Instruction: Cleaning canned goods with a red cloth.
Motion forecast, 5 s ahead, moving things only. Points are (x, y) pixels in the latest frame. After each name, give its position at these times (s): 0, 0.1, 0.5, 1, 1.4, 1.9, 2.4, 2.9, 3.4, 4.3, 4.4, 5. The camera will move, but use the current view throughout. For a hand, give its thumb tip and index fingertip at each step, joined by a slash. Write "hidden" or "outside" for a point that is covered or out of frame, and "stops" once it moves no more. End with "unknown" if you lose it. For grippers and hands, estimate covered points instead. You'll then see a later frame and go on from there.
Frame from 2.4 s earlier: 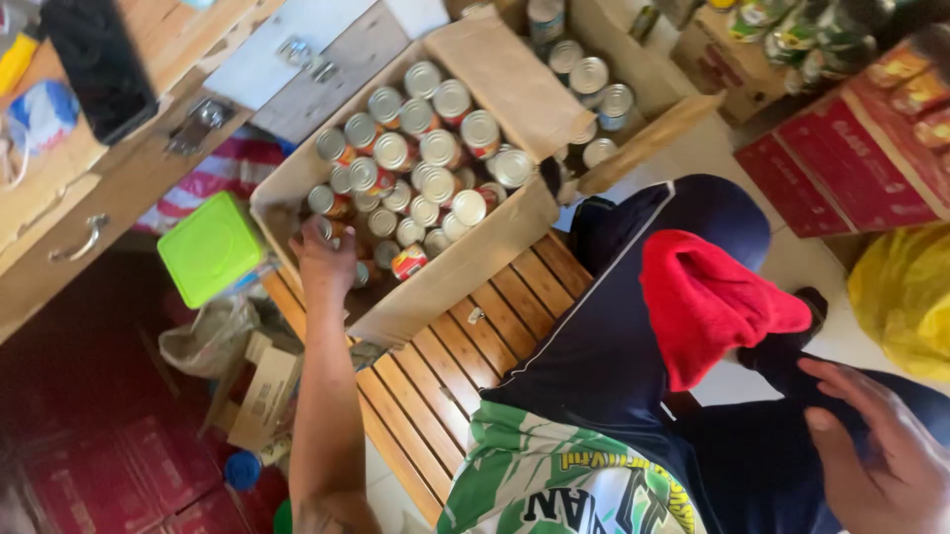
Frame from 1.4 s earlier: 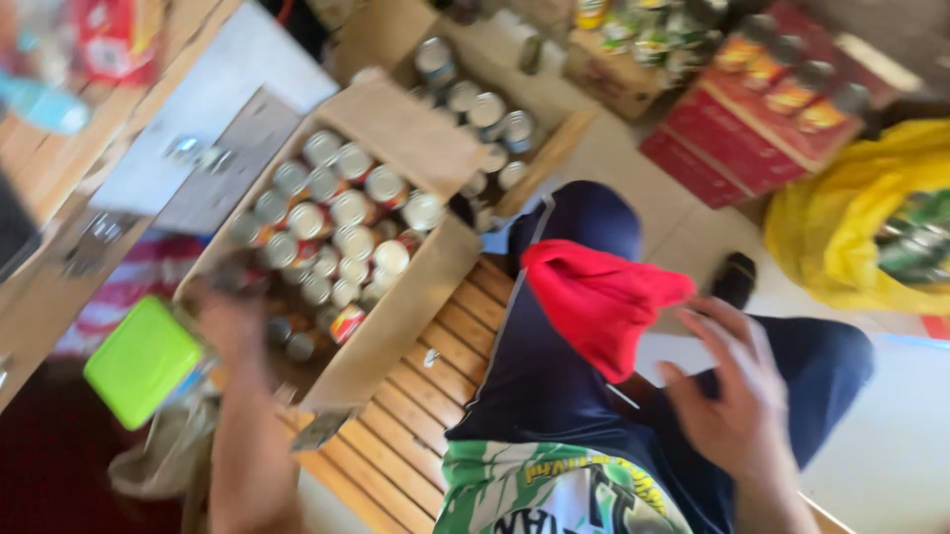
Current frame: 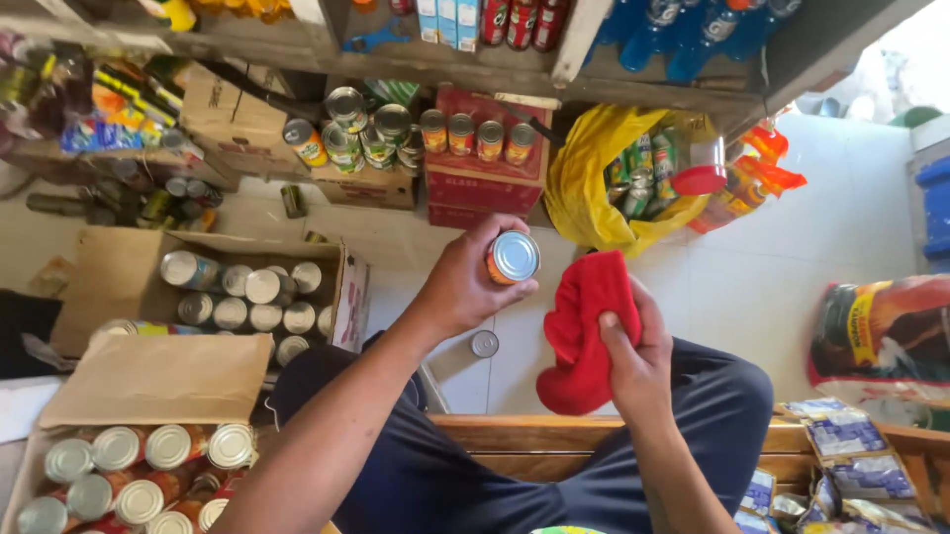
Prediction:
small orange-labelled tin can: (511, 258) (512, 261) (520, 278) (525, 282) (520, 285) (523, 281) (525, 284) (522, 284) (528, 275) stops
red cloth: (588, 329) (586, 322) (578, 313) (570, 316) (541, 325) (548, 326) (549, 329) (539, 325) (535, 327) (557, 316) (556, 315) (543, 325)
left hand: (536, 291)/(526, 231) (530, 297)/(529, 238) (531, 303)/(537, 252) (542, 299)/(543, 255) (531, 297)/(538, 255) (532, 298)/(539, 252) (535, 301)/(544, 259) (529, 297)/(537, 261) (532, 295)/(542, 256) (542, 294)/(551, 235) stops
right hand: (601, 316)/(617, 276) (593, 311)/(615, 265) (574, 313)/(602, 263) (564, 314)/(583, 275) (538, 326)/(541, 276) (549, 310)/(535, 269) (548, 319)/(530, 285) (537, 319)/(519, 282) (529, 317)/(510, 279) (536, 312)/(544, 273) (539, 301)/(549, 274) (537, 286)/(542, 269)

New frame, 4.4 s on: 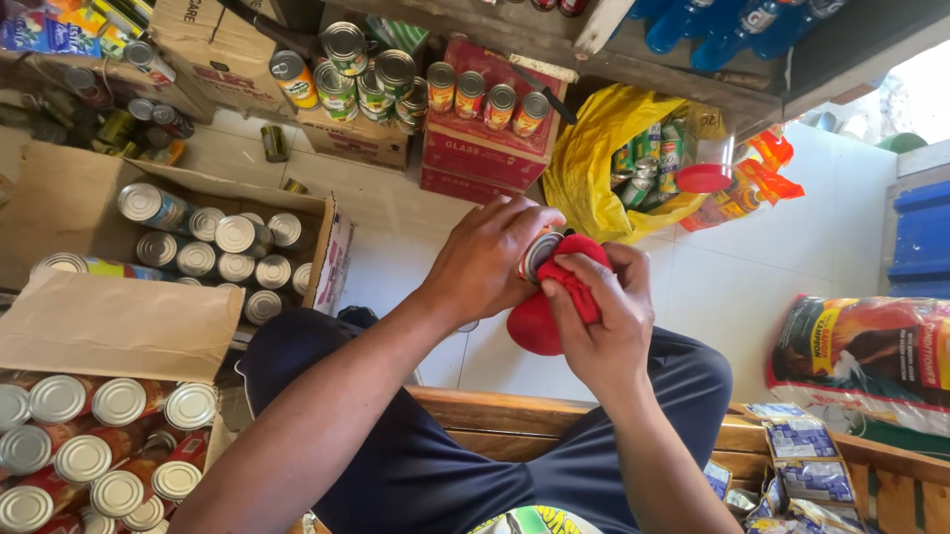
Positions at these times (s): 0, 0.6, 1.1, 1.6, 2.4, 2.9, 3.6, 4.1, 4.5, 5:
small orange-labelled tin can: (537, 255) (536, 255) (531, 255) (526, 252) (523, 257) (520, 257) (517, 248) (515, 242) (523, 247) (525, 245)
red cloth: (557, 295) (541, 305) (537, 304) (534, 299) (532, 312) (531, 298) (539, 285) stops
left hand: (539, 274)/(561, 214) (530, 271)/(551, 216) (518, 261)/(538, 236) (520, 259)/(534, 230) (515, 259)/(529, 226) (510, 255)/(527, 223) (527, 255)/(538, 216) (537, 247)/(539, 213) (530, 252)/(540, 206) (529, 242)/(544, 210)
right hand: (545, 279)/(559, 252) (544, 263)/(551, 246) (540, 248)/(558, 245) (530, 260)/(541, 246) (526, 260)/(548, 262) (522, 256)/(545, 264) (543, 239)/(562, 248) (526, 262)/(541, 240) (534, 263)/(549, 255) (531, 259)/(554, 237)

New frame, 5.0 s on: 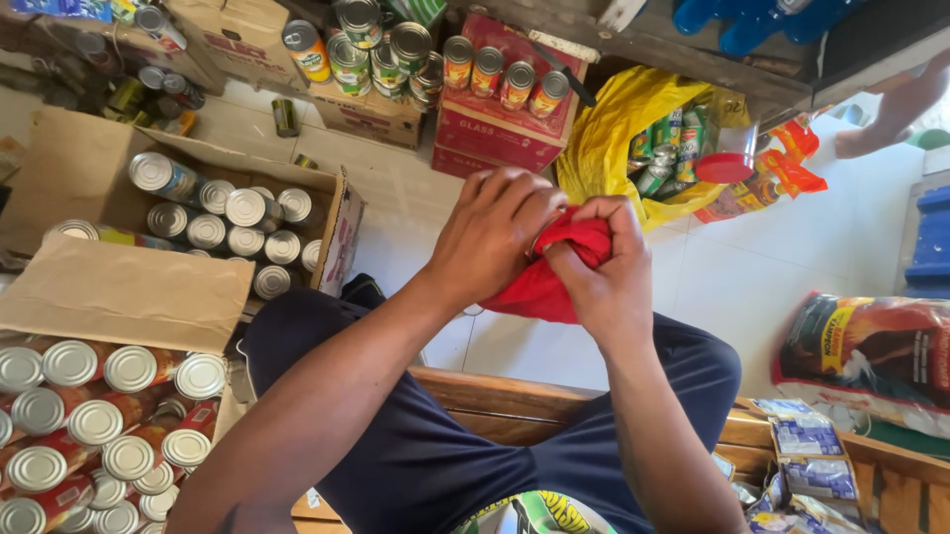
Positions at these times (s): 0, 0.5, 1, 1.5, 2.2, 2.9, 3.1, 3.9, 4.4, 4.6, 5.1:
red cloth: (549, 274) (552, 278) (546, 286) (542, 285) (538, 288) (543, 292) (542, 294) (543, 285) (546, 286) stops
left hand: (548, 228)/(565, 196) (563, 209)/(569, 196) (560, 216)/(565, 199) (559, 220)/(562, 199) (538, 236)/(559, 197) (546, 239)/(566, 195) (550, 238)/(568, 196) (555, 229)/(568, 191) (546, 241)/(565, 197) (553, 232)/(567, 202) (546, 242)/(567, 206)
right hand: (549, 245)/(573, 224) (571, 237)/(588, 244) (554, 242)/(579, 262) (559, 237)/(585, 256) (543, 244)/(577, 260) (553, 252)/(584, 269) (558, 252)/(585, 274) (569, 237)/(584, 262) (556, 236)/(578, 262) (568, 227)/(587, 255) (573, 230)/(596, 258)

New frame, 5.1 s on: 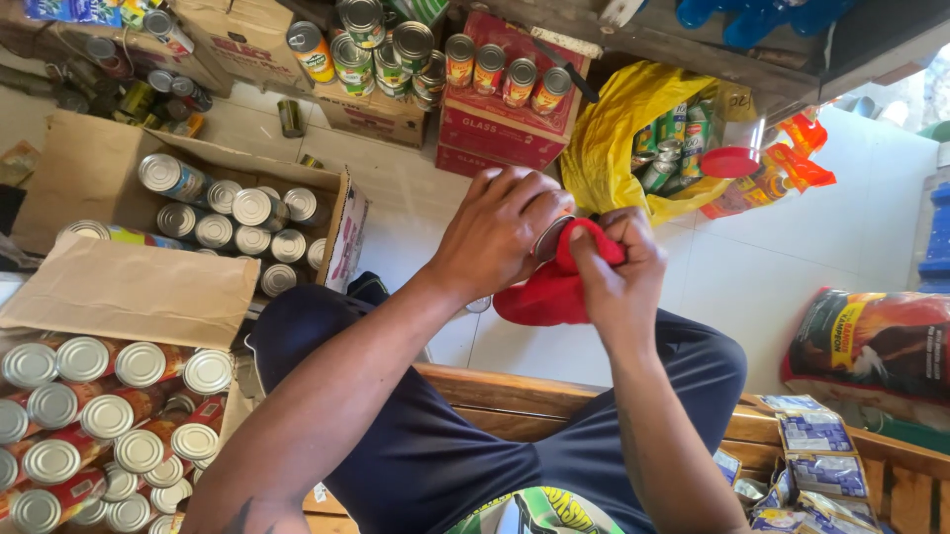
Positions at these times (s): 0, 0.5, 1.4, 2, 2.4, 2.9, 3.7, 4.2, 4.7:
red cloth: (551, 282) (549, 289) (551, 282) (544, 284) (542, 286) (576, 279) (554, 281) (545, 291) (547, 277)
left hand: (545, 241)/(566, 205) (546, 244)/(561, 207) (541, 246)/(558, 200) (552, 244)/(558, 198) (542, 250)/(561, 200) (572, 246)/(560, 200) (547, 244)/(551, 196) (544, 242)/(545, 193) (547, 240)/(550, 198)
right hand: (571, 229)/(595, 257) (562, 236)/(592, 260) (559, 238)/(592, 258) (545, 244)/(580, 264) (540, 247)/(577, 267) (598, 234)/(620, 261) (536, 271)/(559, 248) (549, 271)/(550, 246) (557, 266)/(542, 241)

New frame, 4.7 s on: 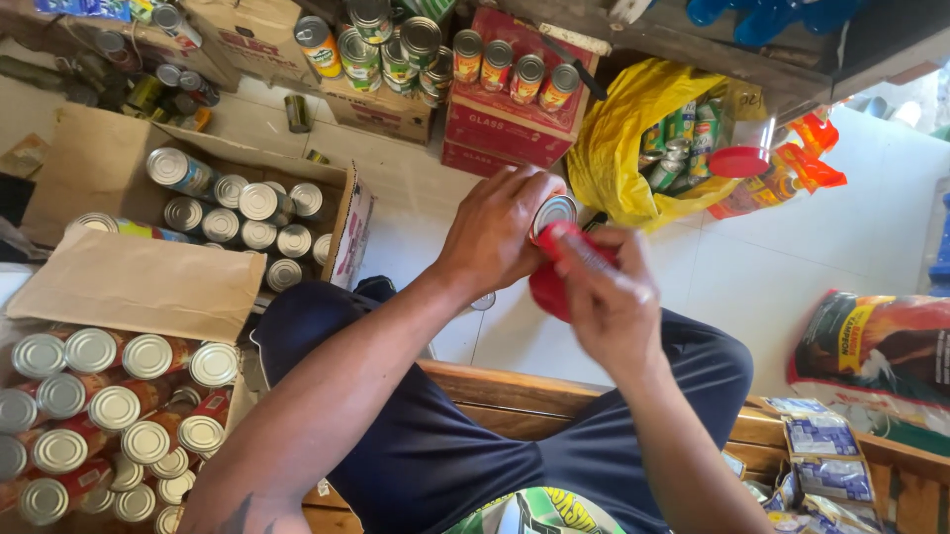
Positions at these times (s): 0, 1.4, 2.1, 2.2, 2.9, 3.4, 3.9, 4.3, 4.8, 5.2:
small orange-labelled tin can: (552, 217) (557, 221) (553, 230) (557, 228) (555, 221) (547, 213) (534, 195) (506, 192) (508, 182) (520, 129)
red cloth: (560, 273) (558, 274) (553, 279) (565, 274) (552, 279) (584, 368) (587, 383) (556, 398) (616, 378) (655, 240)
left hand: (560, 236)/(564, 194) (552, 240)/(561, 199) (560, 247)/(561, 205) (561, 248)/(561, 204) (555, 241)/(557, 198) (543, 230)/(543, 183) (534, 210)/(524, 171) (519, 210)/(502, 169) (529, 211)/(505, 167) (553, 159)/(514, 107)
right hand: (570, 262)/(555, 236) (560, 256)/(544, 235) (577, 232)/(565, 209) (583, 241)/(569, 222) (561, 240)/(548, 223) (597, 337)/(597, 318) (622, 346)/(619, 320) (567, 366)/(560, 348) (661, 333)/(654, 313) (699, 213)/(691, 176)

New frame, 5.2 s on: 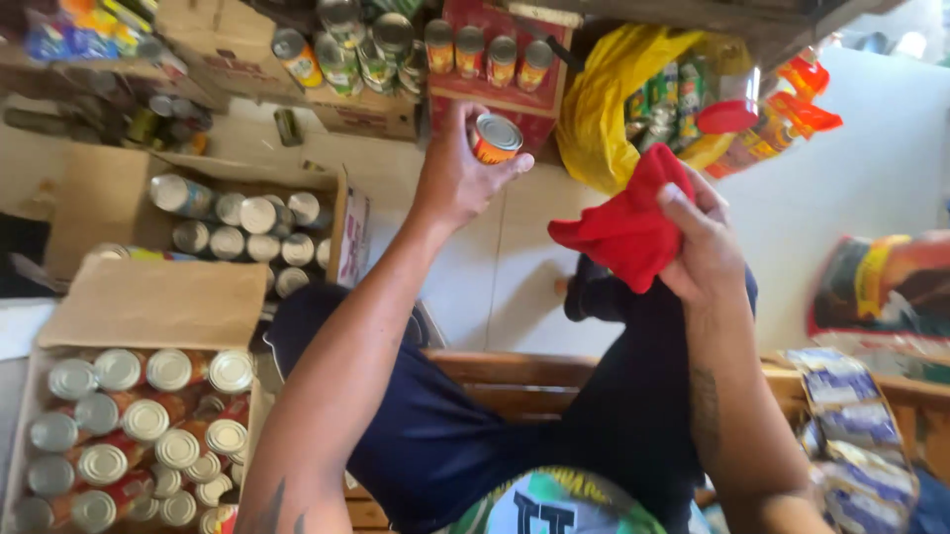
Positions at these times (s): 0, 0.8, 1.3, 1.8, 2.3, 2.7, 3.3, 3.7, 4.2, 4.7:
small orange-labelled tin can: (494, 139) (480, 81) (460, 84) (461, 76) (463, 77) (467, 79) (470, 81) (469, 78) (471, 81) (478, 85)
red cloth: (631, 225) (496, 118) (491, 128) (498, 133) (504, 127) (509, 145) (502, 146) (512, 152) stops
left hand: (528, 163)/(487, 121) (462, 58)/(473, 59) (437, 45)/(460, 71) (473, 32)/(465, 65) (457, 57)/(472, 67) (461, 55)/(478, 79) (459, 55)/(479, 84) (461, 50)/(469, 82) (471, 53)/(478, 60) (475, 56)/(467, 89)
right hand: (666, 196)/(657, 162) (488, 138)/(504, 78) (487, 131)/(475, 112) (496, 99)/(489, 63) (507, 114)/(498, 73) (515, 104)/(511, 69) (497, 123)/(498, 89) (512, 107)/(511, 77) (507, 119)/(508, 87) (512, 125)/(512, 92)

